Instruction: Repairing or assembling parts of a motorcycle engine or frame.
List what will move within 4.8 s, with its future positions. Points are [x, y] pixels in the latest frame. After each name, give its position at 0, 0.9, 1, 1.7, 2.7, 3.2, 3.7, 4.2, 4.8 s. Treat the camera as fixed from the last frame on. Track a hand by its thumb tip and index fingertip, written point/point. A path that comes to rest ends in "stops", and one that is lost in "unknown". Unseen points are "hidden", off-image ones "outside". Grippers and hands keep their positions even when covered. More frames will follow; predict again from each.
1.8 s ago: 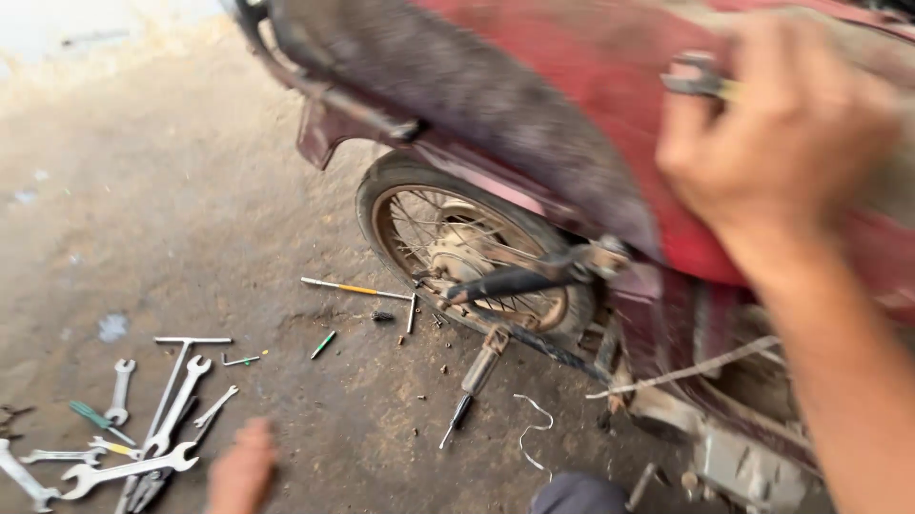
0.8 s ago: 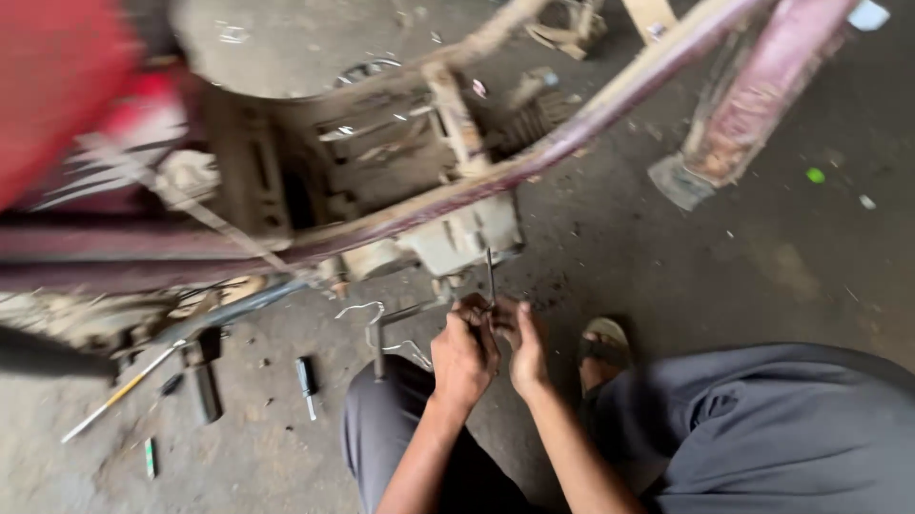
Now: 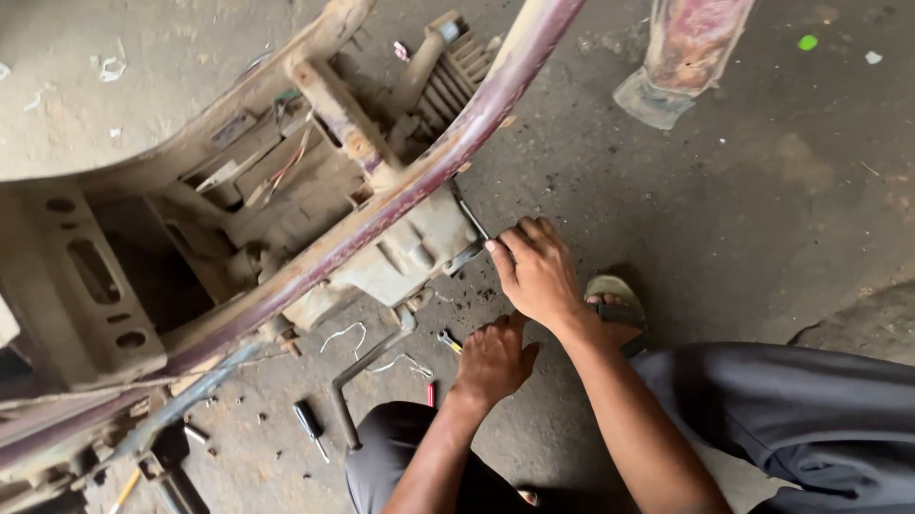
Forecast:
L-shaped metal hex key: [476, 226] [469, 222] [471, 223] [464, 219] [461, 215] [466, 234] [463, 236] [460, 232] [462, 223]
left hand: [536, 348]/[519, 313] [533, 343]/[520, 335] [527, 345]/[517, 337] [495, 354]/[490, 347] [490, 354]/[486, 341] [497, 343]/[478, 321] [481, 353]/[475, 339] [485, 351]/[474, 354] [478, 351]/[473, 343]
right hand: [494, 243]/[504, 241] [484, 243]/[482, 254] [485, 238]/[481, 249] [479, 245]/[478, 243] [454, 262]/[470, 230] [501, 230]/[489, 262] [477, 252]/[483, 258] [475, 248]/[484, 274] [484, 237]/[481, 253]

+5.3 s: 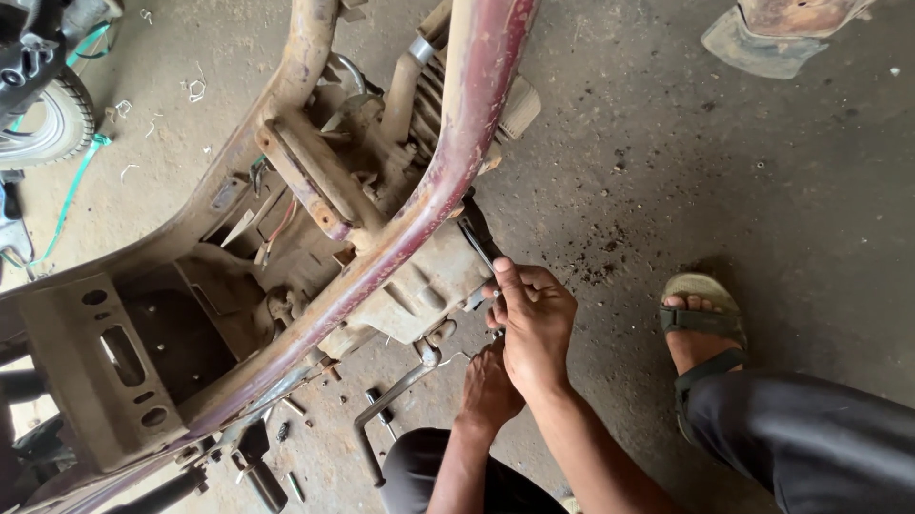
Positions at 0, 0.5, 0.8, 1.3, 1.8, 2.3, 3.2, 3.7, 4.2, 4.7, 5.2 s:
L-shaped metal hex key: [482, 251] [492, 255] [501, 251] [490, 244] [491, 245] [501, 251] [420, 330] [373, 376] [352, 353] [360, 359] [363, 357]
left hand: [533, 372]/[519, 354] [543, 356]/[545, 339] [560, 318]/[545, 310] [482, 341]/[498, 328] [542, 361]/[535, 343] [544, 367]/[528, 351] [362, 404]/[377, 391] [369, 412]/[364, 387] [337, 366]/[364, 347] [354, 350]/[381, 341] [368, 342]/[394, 334]
right hand: [505, 270]/[495, 281] [496, 289]/[517, 281] [496, 290]/[534, 288] [521, 266]/[509, 286] [510, 266]/[515, 288] [540, 257]/[533, 300] [437, 413]/[462, 426] [394, 407]/[420, 408] [367, 378]/[395, 378] [379, 374]/[392, 394] [371, 385]/[395, 375]

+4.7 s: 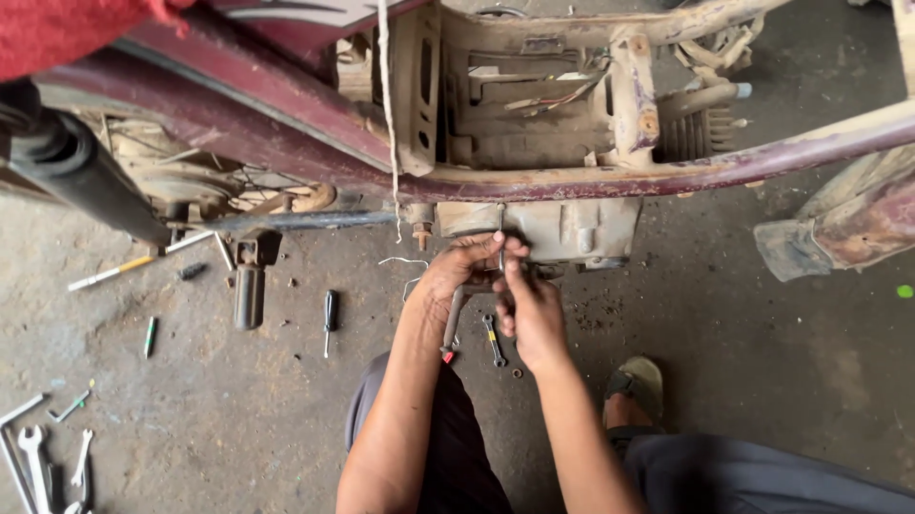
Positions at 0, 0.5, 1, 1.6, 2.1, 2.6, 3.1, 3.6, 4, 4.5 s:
right hand: [514, 266]/[501, 289] [510, 268]/[514, 276] [503, 273]/[497, 283] [503, 280]/[510, 285] [508, 274]/[491, 291] [519, 273]/[501, 283] [497, 265]/[509, 277] [516, 262]/[497, 286] [528, 268]/[502, 279] [518, 269]/[503, 277]

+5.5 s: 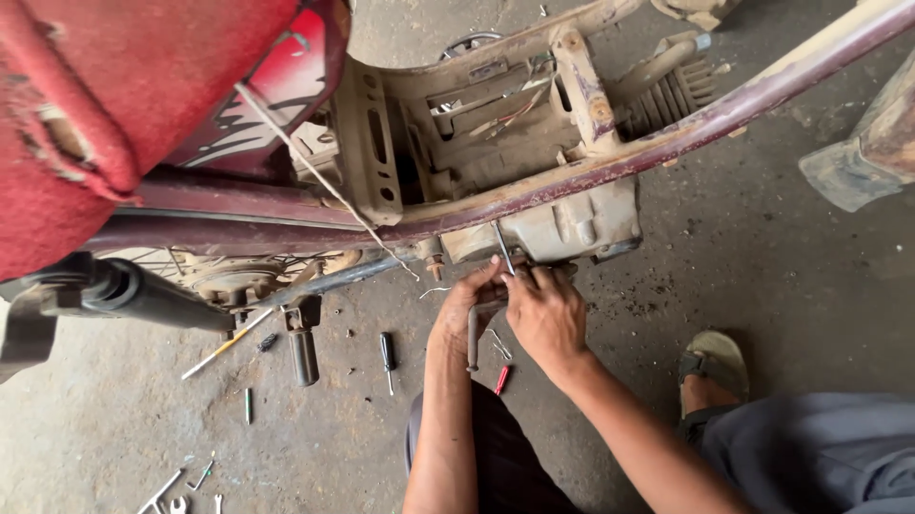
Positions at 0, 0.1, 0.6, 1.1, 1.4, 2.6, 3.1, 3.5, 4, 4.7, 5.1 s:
L-shaped metal hex key: [505, 253] [507, 252] [505, 249] [505, 249] [505, 250] [506, 251] [508, 252] [511, 246] [523, 251] [527, 260] hidden
left hand: [495, 260]/[512, 265] [498, 264]/[512, 272] [504, 263]/[514, 273] [502, 253]/[509, 272] [502, 256]/[517, 278] [512, 275]/[521, 286] [515, 277]/[487, 304] [518, 272]/[497, 294] [486, 293]/[467, 293] [529, 238]/[538, 241] [522, 242]/[528, 244]
right hand: [514, 277]/[521, 275] [519, 274]/[526, 272] [513, 276]/[517, 273] [513, 274]/[517, 275] [515, 273]/[516, 275] [520, 272]/[516, 280] [513, 272]/[507, 272] [516, 269]/[511, 269] [522, 260]/[524, 261] [533, 282]/[543, 263] [533, 282]/[543, 282]

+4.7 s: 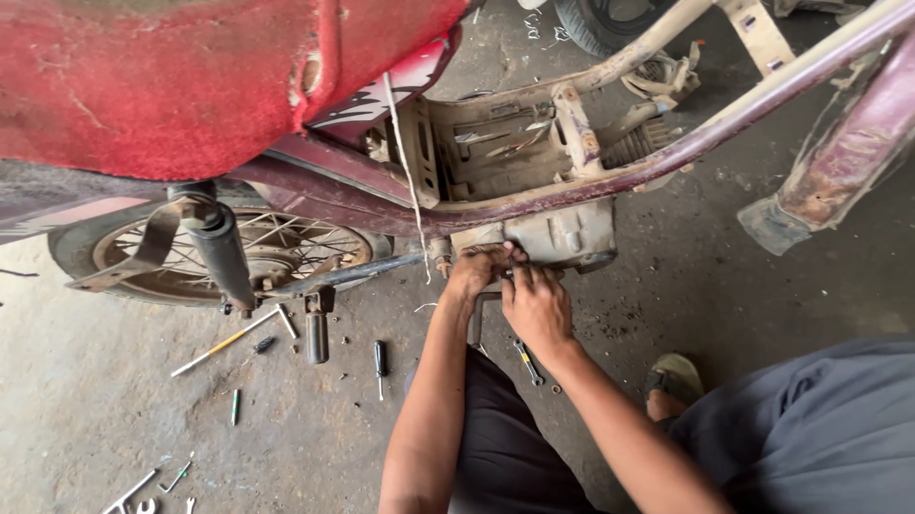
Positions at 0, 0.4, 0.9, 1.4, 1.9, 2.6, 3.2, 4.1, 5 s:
left hand: [510, 243]/[517, 247] [504, 248]/[509, 251] [502, 243]/[508, 247] [491, 246]/[507, 249] [485, 253]/[497, 252] [492, 251]/[497, 251] [498, 251]/[509, 255] [497, 246]/[505, 257] [508, 255]/[516, 266]
right hand: [511, 278]/[520, 264] [511, 282]/[519, 283] [504, 263]/[508, 279] [502, 249]/[504, 273] [505, 249]/[497, 280] [504, 254]/[506, 284] [506, 257]/[509, 295] [512, 266]/[508, 286] [524, 268]/[507, 284]

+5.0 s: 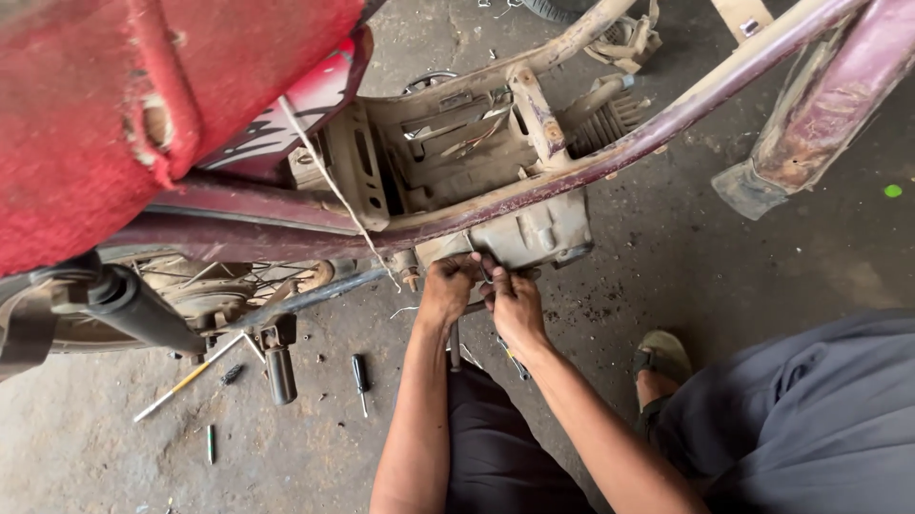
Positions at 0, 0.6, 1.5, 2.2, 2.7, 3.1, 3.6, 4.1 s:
L-shaped metal hex key: [483, 267] [489, 267] [750, 315] [629, 368] [752, 310] [715, 305] [574, 238] hidden
left hand: [479, 256]/[489, 267] [480, 254]/[485, 261] [452, 265]/[470, 270] [454, 343]/[447, 329] [446, 344]/[437, 326] [448, 340]/[433, 323] [457, 345]/[443, 341] [453, 352]/[450, 359]
right hand: [498, 269]/[482, 287] [499, 270]/[494, 287] [763, 285]/[754, 258] [664, 373]/[646, 353] [772, 263]/[751, 267] [723, 268]/[702, 276] [555, 242]/[555, 223] [549, 214]/[534, 204]

